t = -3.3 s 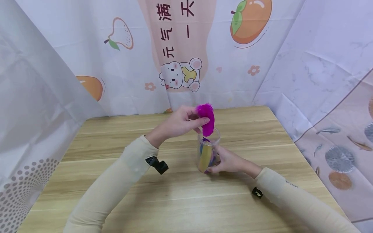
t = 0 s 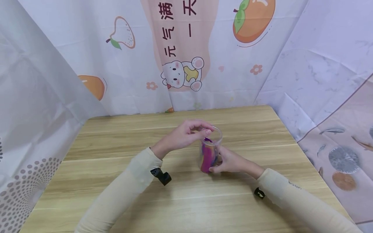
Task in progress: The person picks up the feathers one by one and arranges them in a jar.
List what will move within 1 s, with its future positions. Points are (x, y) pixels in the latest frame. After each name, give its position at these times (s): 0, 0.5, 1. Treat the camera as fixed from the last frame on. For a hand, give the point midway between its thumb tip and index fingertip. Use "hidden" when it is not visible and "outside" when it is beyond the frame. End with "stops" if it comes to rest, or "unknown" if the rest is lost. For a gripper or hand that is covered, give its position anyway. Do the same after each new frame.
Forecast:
left hand: (211, 133) (210, 133) (202, 124)
right hand: (206, 158) (206, 156) (216, 148)

